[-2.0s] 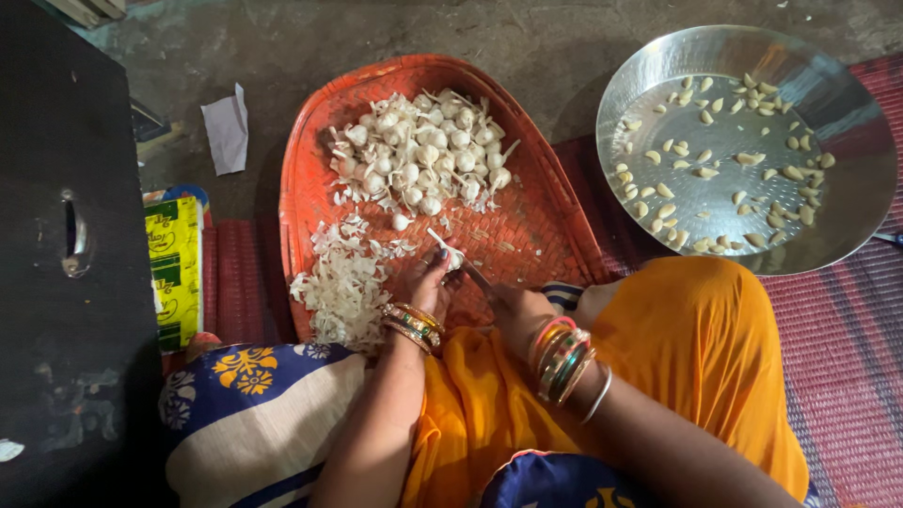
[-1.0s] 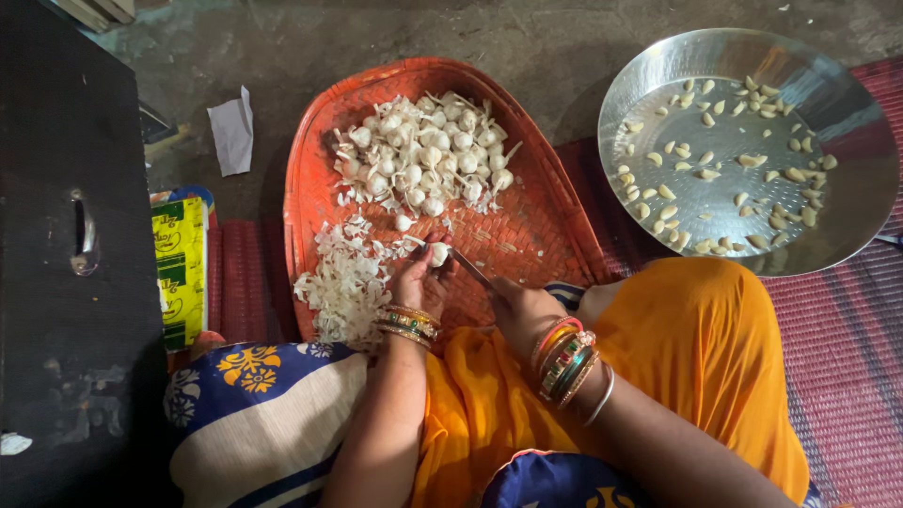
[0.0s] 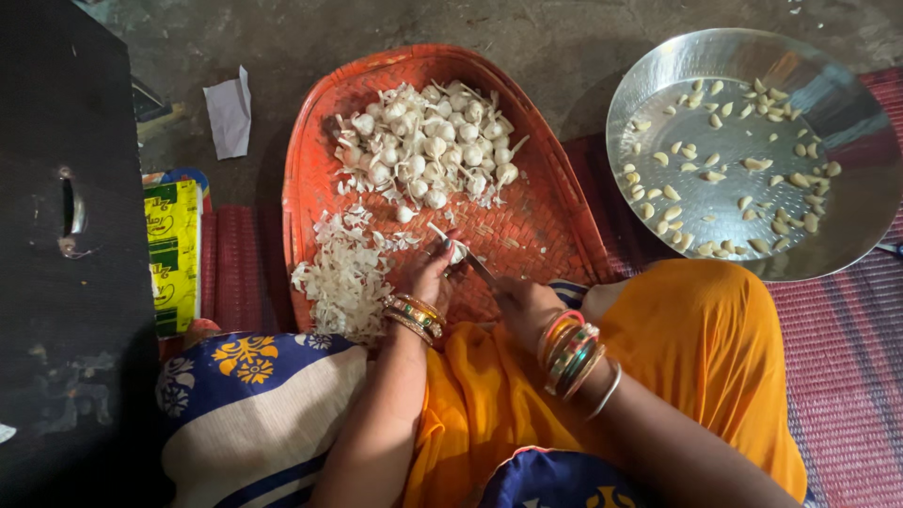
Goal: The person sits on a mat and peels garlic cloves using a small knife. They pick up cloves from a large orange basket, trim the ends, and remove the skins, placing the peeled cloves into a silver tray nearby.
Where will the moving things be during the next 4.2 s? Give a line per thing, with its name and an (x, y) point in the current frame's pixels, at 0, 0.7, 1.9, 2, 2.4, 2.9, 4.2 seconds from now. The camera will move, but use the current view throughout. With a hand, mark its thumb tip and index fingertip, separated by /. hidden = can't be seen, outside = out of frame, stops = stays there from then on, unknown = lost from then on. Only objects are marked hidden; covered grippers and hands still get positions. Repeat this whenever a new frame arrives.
left hand: (450, 247)/(457, 233) (421, 239)/(436, 228) (455, 250)/(466, 241) (452, 247)/(463, 240) (436, 236)/(445, 229) (426, 231)/(442, 224) (432, 238)/(439, 229)
right hand: (497, 292)/(490, 284) (497, 292)/(494, 284) (508, 303)/(511, 304) (500, 295)/(496, 293) (503, 281)/(496, 294) (499, 291)/(494, 277) (495, 291)/(493, 282)

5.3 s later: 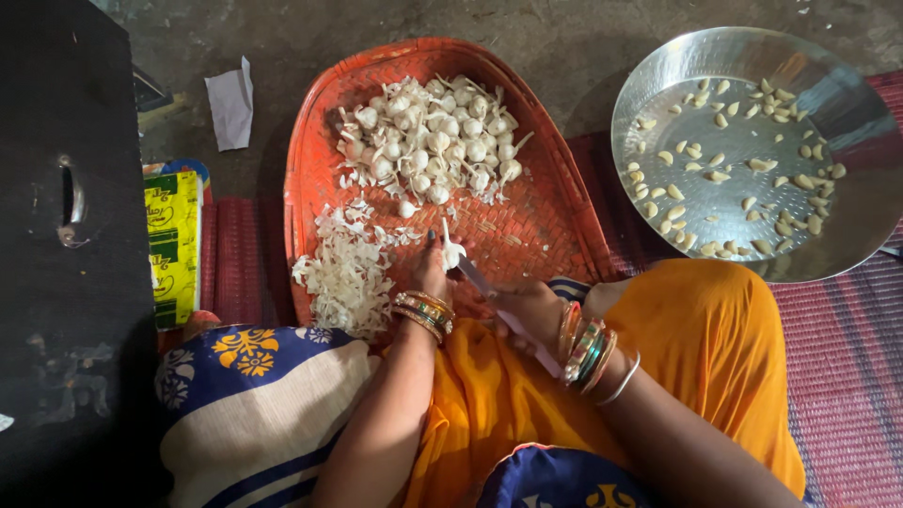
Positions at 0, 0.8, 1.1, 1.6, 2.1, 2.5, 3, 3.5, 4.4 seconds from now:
small knife with pink handle: (499, 306) (528, 287) (529, 281) (530, 282) (524, 269) (526, 272) (526, 274) (528, 271) (535, 269)
white garlic bulb with stem: (451, 255) (495, 268) (501, 264) (499, 257) (480, 268) (493, 262) (496, 257) (476, 270) (492, 264)
left hand: (432, 237)/(452, 237) (492, 272)/(495, 256) (497, 270)/(498, 250) (489, 253)/(496, 247) (471, 247)/(481, 266) (476, 245)/(488, 243) (499, 253)/(488, 251) (475, 253)/(482, 266) (488, 249)/(484, 254)
right hand: (493, 297)/(485, 303) (509, 264)/(507, 266) (519, 253)/(518, 264) (515, 257)/(509, 254) (499, 272)/(491, 249) (507, 262)/(505, 254) (507, 266)/(500, 269) (493, 271)/(494, 263) (510, 275)/(508, 263)

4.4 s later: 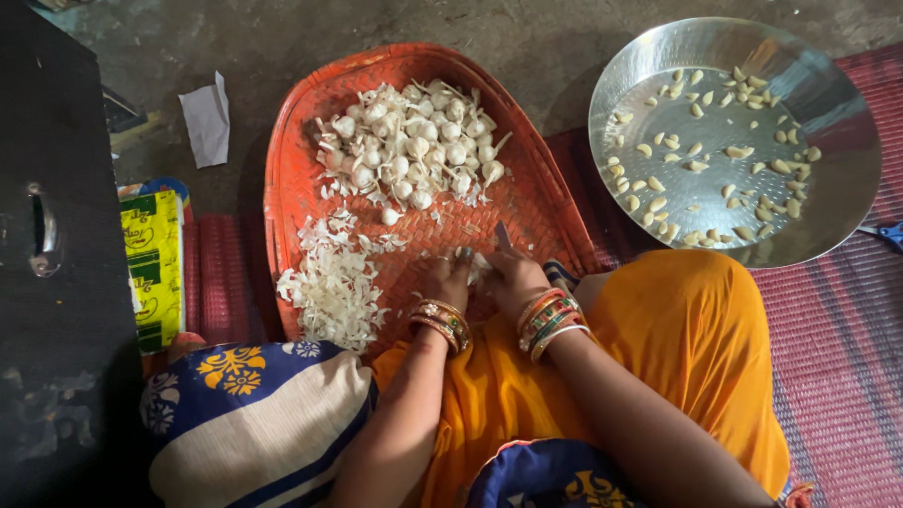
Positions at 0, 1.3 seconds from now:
right hand: (490, 275)/(487, 263) (500, 282)/(503, 278)

